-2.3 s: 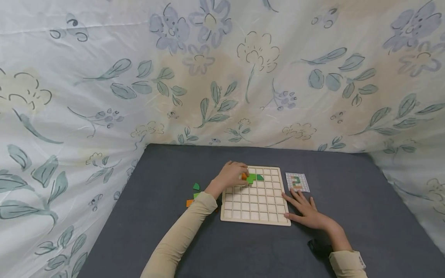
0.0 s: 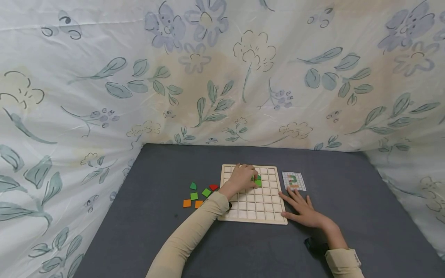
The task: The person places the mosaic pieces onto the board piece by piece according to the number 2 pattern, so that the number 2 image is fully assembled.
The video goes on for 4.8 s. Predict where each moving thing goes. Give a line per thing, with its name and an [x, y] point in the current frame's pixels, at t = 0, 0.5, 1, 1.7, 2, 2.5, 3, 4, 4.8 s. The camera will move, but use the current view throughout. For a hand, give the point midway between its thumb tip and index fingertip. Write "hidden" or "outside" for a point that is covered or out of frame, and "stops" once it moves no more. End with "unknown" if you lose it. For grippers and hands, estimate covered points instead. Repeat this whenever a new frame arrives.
left hand: [259, 185] [257, 183] [248, 181] [232, 179] [226, 179] [214, 180] [203, 183] [193, 186] [196, 186]

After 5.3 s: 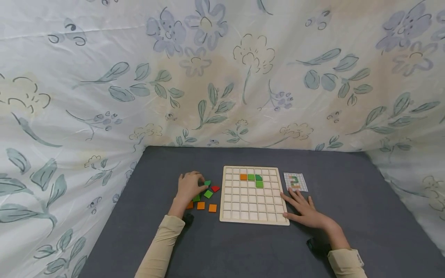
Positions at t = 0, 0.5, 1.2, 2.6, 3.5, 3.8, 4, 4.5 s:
dark green quarter-circle tile: [207, 183] [218, 182] [231, 183] [253, 189] [259, 189] stops
left hand: [207, 186] [217, 184] [231, 186] [253, 191] [260, 193] stops

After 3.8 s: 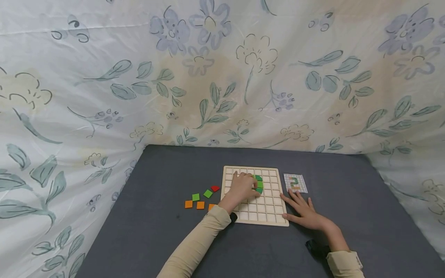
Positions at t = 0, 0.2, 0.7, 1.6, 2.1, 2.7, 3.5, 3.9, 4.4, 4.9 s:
left hand: [260, 194] [260, 194] [259, 193] [261, 193] [261, 193] [253, 189] [236, 188] [226, 189] [216, 192] [209, 194]

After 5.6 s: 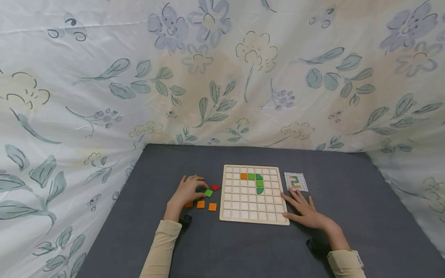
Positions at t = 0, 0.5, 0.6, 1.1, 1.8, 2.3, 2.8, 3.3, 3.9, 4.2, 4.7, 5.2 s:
light green square tile: [209, 192] [211, 191] [213, 192] [222, 193] [234, 194] [241, 192] [247, 192] [248, 188] [249, 189] stops
left hand: [208, 193] [211, 193] [212, 192] [221, 194] [234, 195] [241, 193] [248, 193] [248, 189] [250, 190] stops

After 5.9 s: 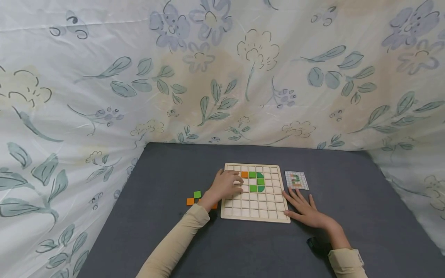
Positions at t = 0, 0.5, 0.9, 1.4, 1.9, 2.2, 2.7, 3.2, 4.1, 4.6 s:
left hand: [245, 188] [238, 185] [232, 184] [226, 185] [221, 186] [218, 186] [213, 186] [209, 188] [217, 188] [217, 189]

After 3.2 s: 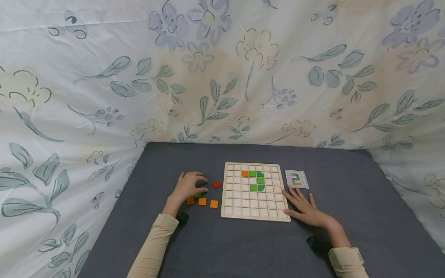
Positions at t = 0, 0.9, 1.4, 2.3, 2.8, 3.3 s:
red quarter-circle tile: [217, 185] [217, 185] [217, 185] [221, 184] [228, 185] [233, 186]
left hand: [209, 187] [217, 187] [217, 188] [222, 187] [229, 189] [235, 190]

